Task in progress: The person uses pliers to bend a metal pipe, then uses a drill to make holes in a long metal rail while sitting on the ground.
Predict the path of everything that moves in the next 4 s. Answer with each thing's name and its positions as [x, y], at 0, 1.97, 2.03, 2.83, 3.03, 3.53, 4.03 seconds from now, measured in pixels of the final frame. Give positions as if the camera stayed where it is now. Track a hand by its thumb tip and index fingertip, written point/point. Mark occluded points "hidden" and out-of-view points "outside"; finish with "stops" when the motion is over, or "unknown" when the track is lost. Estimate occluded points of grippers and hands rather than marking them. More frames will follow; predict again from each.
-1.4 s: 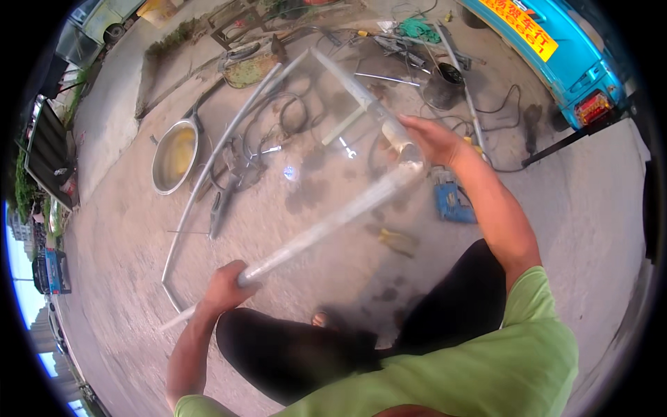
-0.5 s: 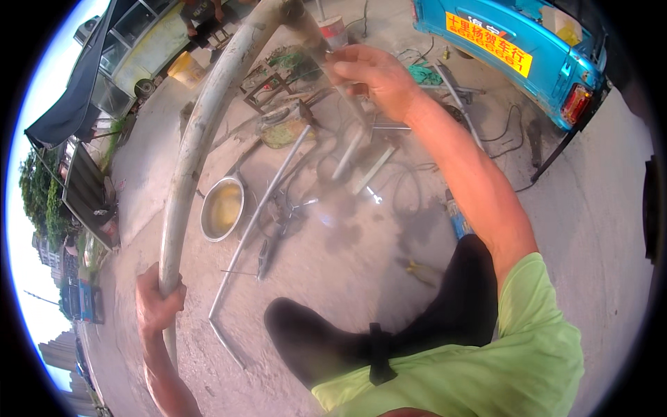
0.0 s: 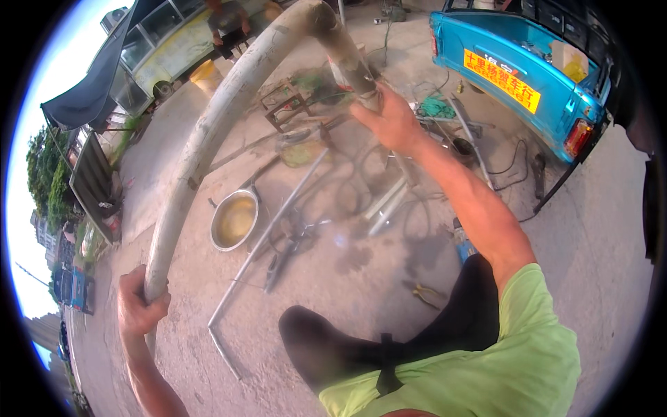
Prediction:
bent silver metal pipe frame: [311, 19] [164, 194] [162, 196] [177, 184] [183, 184] [191, 180] [191, 181]
yellow-handled pliers: [421, 292] [425, 295] [421, 295] [370, 271] [322, 270] [278, 296] [307, 244]
left hand: [165, 297]/[161, 291] [171, 276]/[162, 273] [169, 277]/[161, 275] [175, 276]/[165, 273] [179, 281]/[168, 279] [184, 285]/[171, 280] [184, 285]/[170, 281]
right hand: [354, 113]/[358, 89] [429, 303]/[437, 298] [428, 307]/[437, 302] [399, 295]/[395, 289] [378, 305]/[368, 299] [333, 337]/[299, 299] [360, 293]/[336, 255]

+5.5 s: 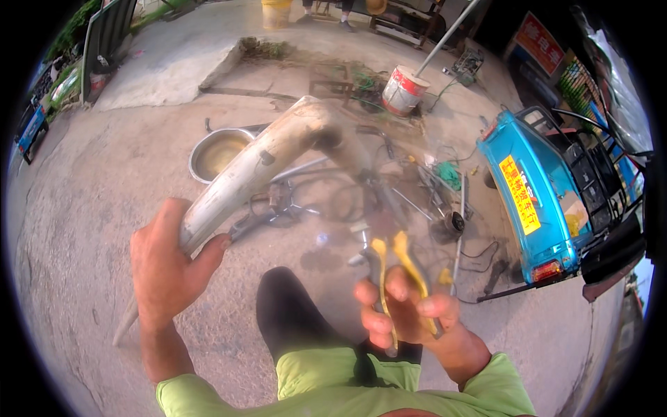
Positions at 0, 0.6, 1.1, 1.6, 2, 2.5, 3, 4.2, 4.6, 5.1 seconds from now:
bent silver metal pipe frame: [318, 123] [320, 122] [322, 119] [311, 115] [313, 115] [330, 118] [341, 123] [329, 119] [311, 99] [269, 84]
yellow-handled pliers: [392, 253] [404, 246] [394, 248] [390, 242] [386, 247] [395, 246] [400, 250] [405, 244] [408, 238] [406, 226]
left hand: [214, 240]/[192, 215] [218, 239]/[193, 216] [220, 237]/[193, 212] [218, 232]/[190, 208] [220, 231]/[192, 208] [224, 238]/[195, 212] [224, 247]/[193, 214] [224, 244]/[191, 211] [215, 230]/[184, 200] [183, 215]/[144, 183]
right hand: [427, 307]/[397, 290] [407, 308]/[394, 280] [426, 307]/[387, 281] [391, 303]/[374, 277] [389, 307]/[366, 277] [401, 295]/[378, 263] [409, 284]/[383, 263] [408, 278]/[401, 271] [414, 272]/[399, 266] [418, 273]/[418, 262]

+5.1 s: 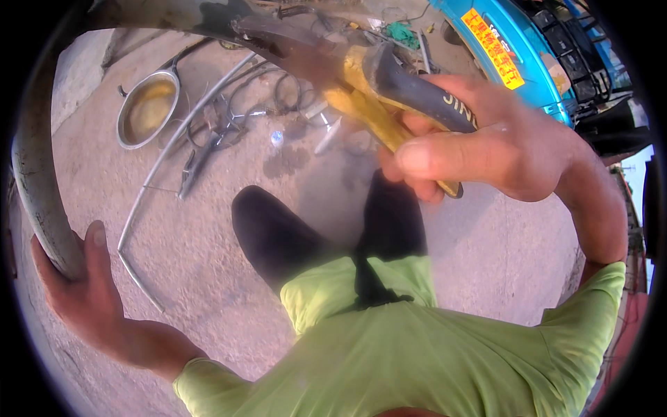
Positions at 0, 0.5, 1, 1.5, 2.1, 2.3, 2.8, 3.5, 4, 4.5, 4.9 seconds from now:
bent silver metal pipe frame: [115, 13] hidden outside outside outside outside outside outside [166, 4] [170, 12] outside
yellow-handled pliers: [360, 85] [382, 81] [377, 82] [393, 76] [338, 146] [340, 152] [357, 132] [380, 134] [376, 130] [395, 102] [392, 112]
left hand: [89, 222]/[49, 220] [93, 229]/[57, 225] [111, 227]/[71, 219] [116, 227]/[70, 220] [110, 221]/[70, 213] [116, 224]/[71, 220] [122, 232]/[74, 227] [126, 238]/[78, 232] [123, 241]/[79, 234] [124, 247]/[80, 238] [134, 236]/[84, 231]
right hand: [406, 163]/[399, 139] [433, 166]/[417, 132] [422, 164]/[417, 113] [437, 150]/[433, 132] [393, 213]/[312, 166] [393, 220]/[309, 175] [397, 192]/[322, 162] [413, 203]/[362, 182] [401, 211]/[372, 179] [440, 184]/[427, 115] [427, 198]/[405, 160]

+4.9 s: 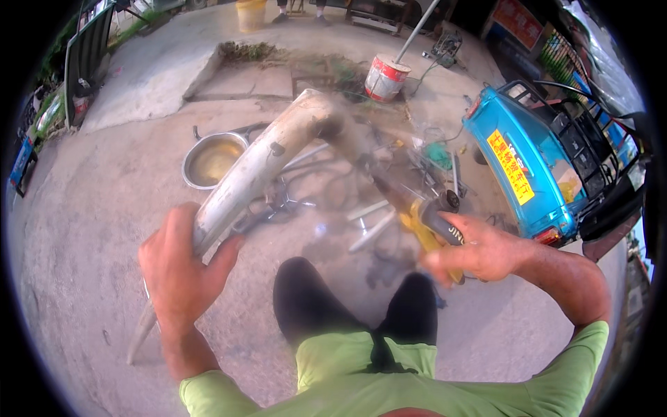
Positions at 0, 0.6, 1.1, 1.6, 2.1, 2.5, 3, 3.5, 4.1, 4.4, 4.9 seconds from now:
bent silver metal pipe frame: [321, 115] [300, 118] [277, 116] [261, 118] [260, 122] [264, 123] [291, 127] [290, 132] [271, 126] [286, 128] [262, 113]
yellow-handled pliers: [415, 215] [404, 222] [358, 240] [339, 223] [352, 220] [394, 196] [405, 218] [407, 222] [402, 199] [404, 220] [414, 231]
left hand: [232, 242]/[197, 216] [221, 238]/[190, 216] [218, 228]/[187, 214] [206, 226]/[180, 225] [210, 233]/[183, 229] [212, 238]/[185, 229] [221, 243]/[196, 228] [221, 245]/[195, 230] [211, 241]/[186, 226] [220, 242]/[195, 228] [210, 224]/[184, 221]
right hand: [427, 260]/[419, 245] [427, 253]/[411, 248] [380, 273]/[336, 245] [350, 259]/[311, 228] [360, 244]/[332, 239] [412, 220]/[409, 214] [416, 239]/[408, 245] [423, 241]/[418, 242] [424, 217]/[421, 197] [423, 247]/[413, 242] [420, 250]/[413, 226]

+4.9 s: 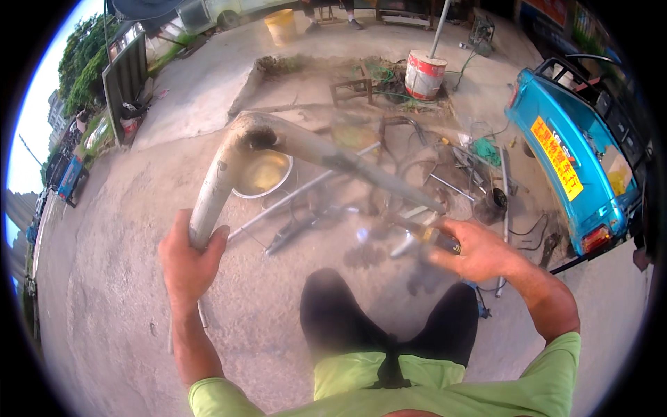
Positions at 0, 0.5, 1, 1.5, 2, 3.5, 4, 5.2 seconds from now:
bent silver metal pipe frame: [261, 129] [263, 132] [257, 129] [260, 124] [263, 140] [243, 138] [231, 137] [434, 340]
yellow-handled pliers: [429, 236] [380, 214] [379, 211] [390, 286] [427, 292] [442, 282] stops
left hand: [221, 229]/[199, 226] [216, 231]/[197, 226] [210, 228]/[192, 224] [189, 216]/[169, 203] [155, 215]/[143, 206] [163, 232]/[149, 218] [191, 261]/[181, 250] [348, 377]/[351, 361]
right hand: [432, 257]/[430, 230] [379, 236]/[380, 208] [372, 234]/[376, 209] [390, 298]/[393, 292] [420, 285]/[418, 292] [437, 236]/[438, 234] [398, 208]/[400, 195] [395, 211]/[405, 187]

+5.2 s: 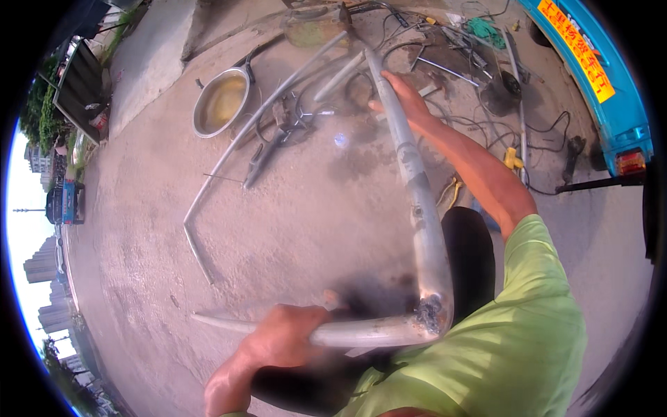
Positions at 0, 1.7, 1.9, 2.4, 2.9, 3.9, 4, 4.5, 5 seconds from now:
bent silver metal pipe frame: [434, 292] [423, 208] [415, 211] [437, 228] stops
wooden-handled hammer: [281, 104] [281, 104] [281, 104] [281, 104] [277, 113] [268, 117] [272, 118] [389, 184] [407, 219]
left hand: [323, 345]/[324, 324] [392, 292]/[400, 275] [386, 295]/[390, 282] [343, 183]/[332, 181] [270, 126]/[256, 124] [257, 126]/[252, 117] [258, 133]/[255, 115] [375, 227]/[390, 204] [394, 262]/[416, 241]
right hand: [367, 105]/[378, 71] [511, 215]/[523, 204] [508, 213]/[520, 202] [511, 212]/[521, 201] [498, 235]/[503, 230] [438, 258]/[447, 254] stops

